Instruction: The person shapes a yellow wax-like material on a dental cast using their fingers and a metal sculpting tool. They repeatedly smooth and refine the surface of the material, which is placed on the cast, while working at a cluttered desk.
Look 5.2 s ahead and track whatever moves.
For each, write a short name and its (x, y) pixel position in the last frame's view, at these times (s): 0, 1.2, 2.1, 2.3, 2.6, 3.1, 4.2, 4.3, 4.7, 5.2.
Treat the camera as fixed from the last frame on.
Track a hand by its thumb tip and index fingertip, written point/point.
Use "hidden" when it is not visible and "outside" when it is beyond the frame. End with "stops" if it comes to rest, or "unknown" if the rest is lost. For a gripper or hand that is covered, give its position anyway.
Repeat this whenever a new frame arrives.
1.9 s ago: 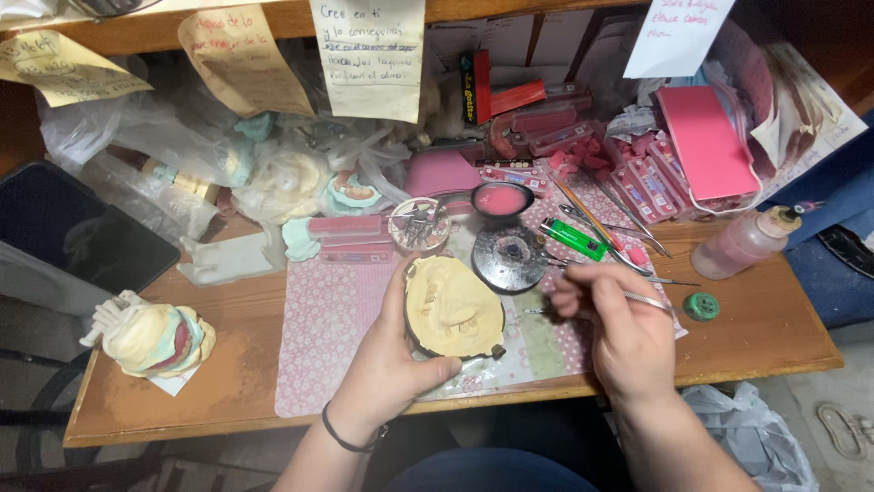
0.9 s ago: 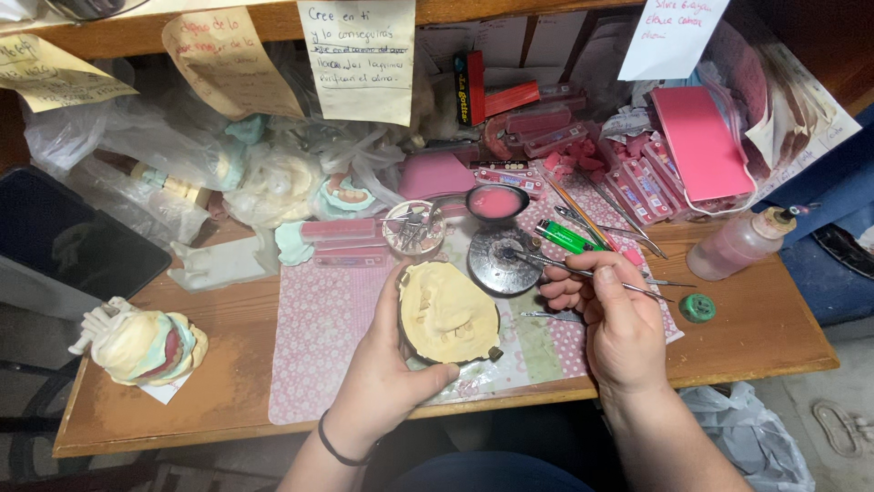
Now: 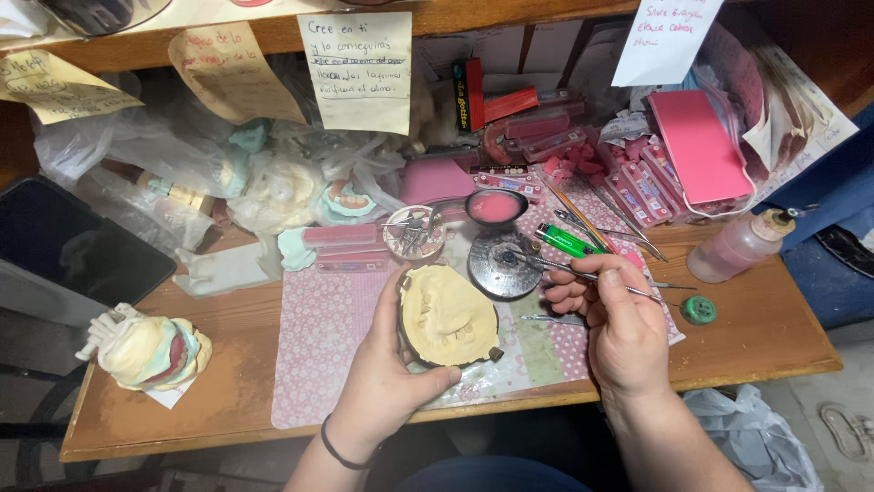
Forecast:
yellow dental cast in metal flask: (448, 316) (449, 315) (449, 318) (449, 319) (449, 318) (449, 317) (448, 320) (447, 320) (453, 329) (514, 423)
left hand: (458, 374)/(409, 268) (458, 372)/(404, 265) (458, 377)/(411, 273) (459, 378)/(410, 273) (459, 375)/(406, 268) (460, 374)/(407, 270) (456, 376)/(409, 271) (456, 375)/(408, 271) (457, 390)/(409, 278) (486, 338)/(498, 375)

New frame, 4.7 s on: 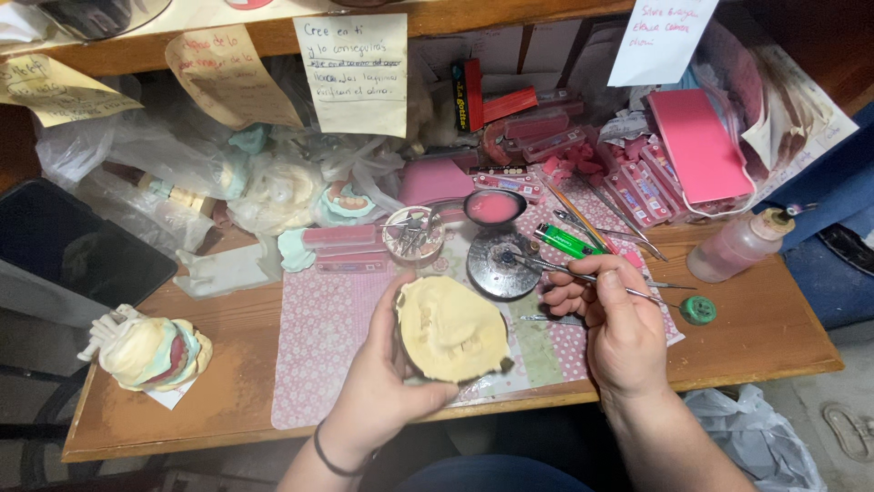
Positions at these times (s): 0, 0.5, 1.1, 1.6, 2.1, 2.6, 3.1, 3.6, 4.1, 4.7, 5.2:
yellow dental cast in metal flask: (452, 329) (514, 423) (494, 412) (452, 324) (450, 323) stops
metal sculpting tool: (593, 280) (592, 278) (591, 277) (593, 278) (592, 280) (592, 280) (592, 281) (591, 282) (561, 374) (547, 383) (530, 384)
left hand: (456, 390)/(408, 278) (486, 338)/(498, 374) (480, 480)/(467, 326) (455, 385)/(412, 273) (454, 378)/(412, 274) stops
right hand: (606, 271)/(574, 269) (605, 270)/(575, 269) (607, 269)/(576, 268) (608, 270)/(578, 268) (607, 271)/(576, 270) (608, 273)/(577, 271) (608, 272)/(578, 270) (612, 273)/(577, 271) (572, 377)/(547, 370) (552, 388)/(534, 378) (521, 380)/(513, 380)

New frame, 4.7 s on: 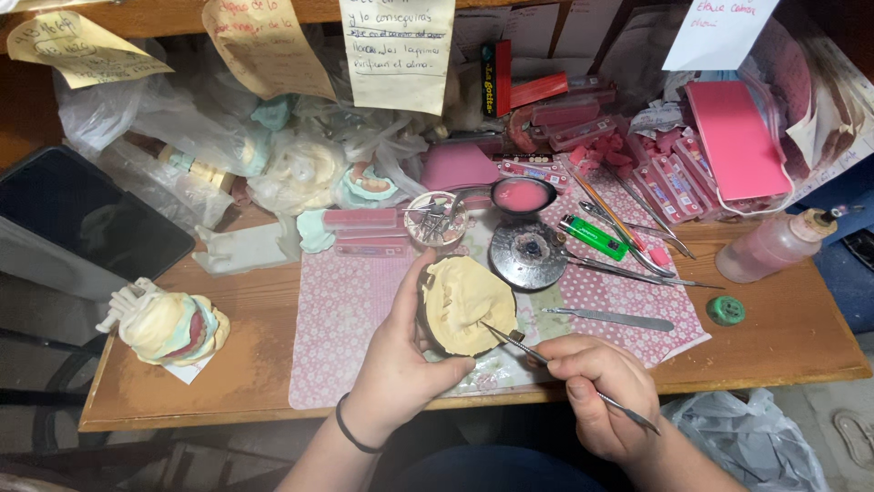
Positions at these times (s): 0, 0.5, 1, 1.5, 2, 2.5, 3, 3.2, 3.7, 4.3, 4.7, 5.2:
metal sculpting tool: (569, 376) (556, 377) (531, 335) (535, 340) (532, 327) (531, 316) (544, 335) (555, 338) (569, 347) (574, 337) (583, 339) (572, 348)
right hand: (575, 382)/(555, 370) (548, 372)/(537, 371) (509, 330)/(529, 345) (506, 341)/(504, 344) (513, 323)/(503, 327) (515, 308)/(525, 331) (517, 330)/(515, 335) (542, 336)/(513, 328) (567, 348)/(525, 336) (573, 332)/(533, 326) (587, 334)/(545, 331) (564, 345)/(532, 337)

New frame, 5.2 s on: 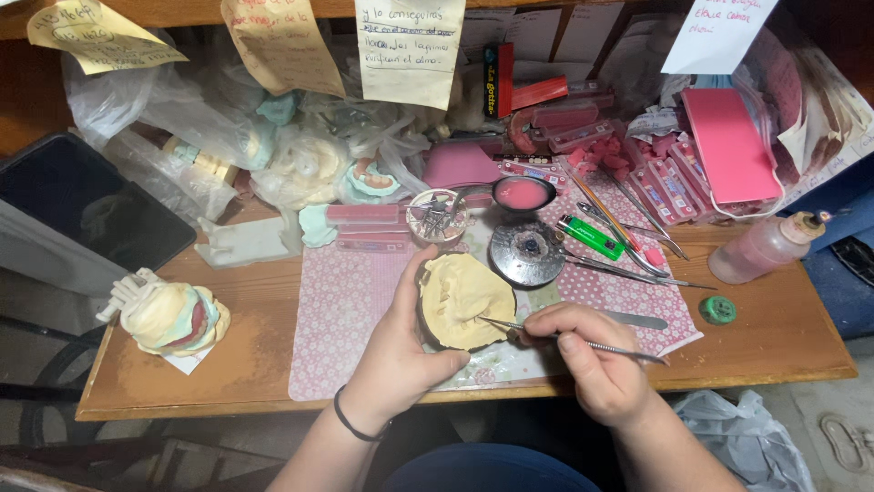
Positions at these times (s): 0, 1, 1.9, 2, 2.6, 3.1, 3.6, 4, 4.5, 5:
metal sculpting tool: (571, 340) (563, 344) (563, 378) (564, 376) (575, 364) (583, 361) (577, 361) (612, 277) (619, 264) (619, 265)
right hand: (564, 337)/(532, 330) (540, 335)/(518, 328) (548, 377)/(518, 359) (555, 378)/(523, 360) (557, 362)/(527, 351) (567, 356)/(541, 347) (559, 351)/(536, 346) (606, 263)/(584, 268) (625, 253)/(596, 250) (634, 253)/(597, 253)

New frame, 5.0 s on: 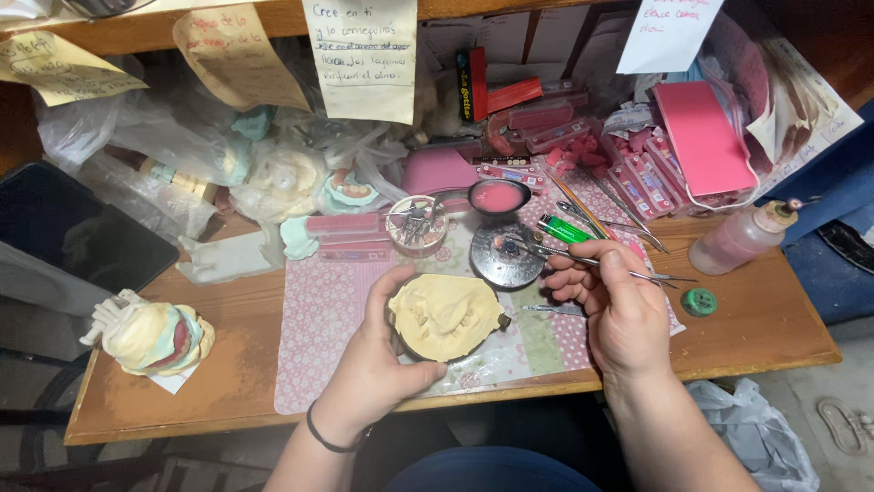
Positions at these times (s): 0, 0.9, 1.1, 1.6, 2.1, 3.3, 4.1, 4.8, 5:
left hand: (442, 368)/(413, 272) (445, 364)/(409, 269) (444, 365)/(408, 270) (442, 361)/(405, 267) (442, 362)/(406, 268) (442, 360)/(398, 258) stops

